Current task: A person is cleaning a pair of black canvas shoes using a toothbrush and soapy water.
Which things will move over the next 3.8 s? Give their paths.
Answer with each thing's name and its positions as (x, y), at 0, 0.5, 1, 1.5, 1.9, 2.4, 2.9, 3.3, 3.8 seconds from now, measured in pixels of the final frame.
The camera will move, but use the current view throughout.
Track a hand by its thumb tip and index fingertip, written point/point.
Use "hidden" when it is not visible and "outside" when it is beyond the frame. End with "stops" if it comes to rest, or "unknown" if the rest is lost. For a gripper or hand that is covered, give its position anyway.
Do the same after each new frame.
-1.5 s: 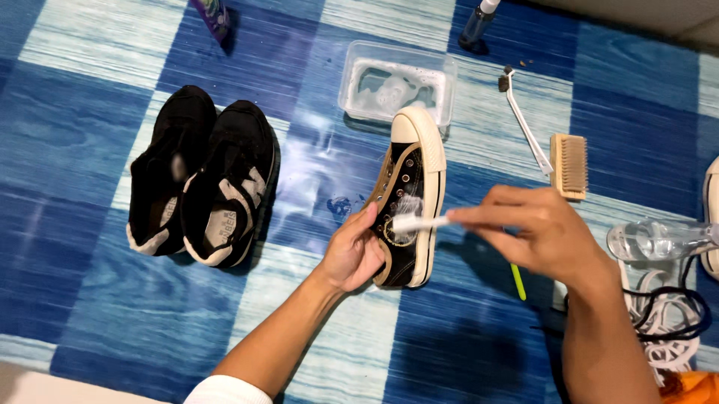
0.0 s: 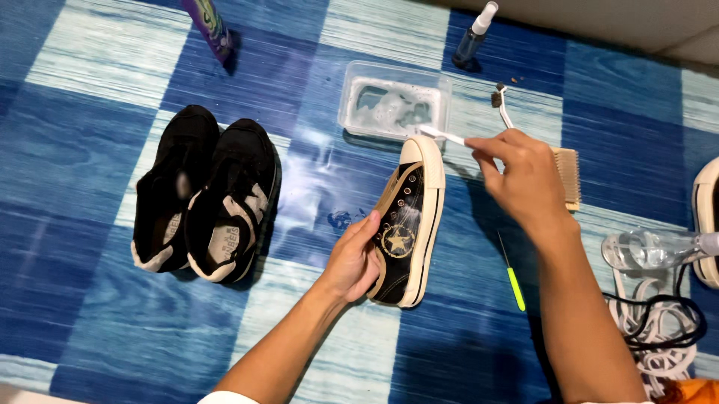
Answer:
white toothbrush: (458, 140) (484, 146) (452, 193) (452, 215) (457, 205) (456, 218) (438, 233) (451, 203) (445, 220)
left hand: (378, 209)/(400, 206) (377, 215)/(399, 206) (379, 221)/(407, 214) (382, 226)/(404, 212) (380, 225)/(404, 215) (381, 235)/(406, 213) (366, 245)/(411, 221) (364, 245)/(413, 214) (368, 248)/(411, 212)
right hand: (478, 152)/(469, 144) (505, 160)/(492, 151) (475, 203)/(467, 193) (477, 214)/(467, 207) (482, 210)/(475, 209) (481, 219)/(471, 212) (472, 227)/(459, 227) (481, 217)/(471, 212) (488, 221)/(469, 214)

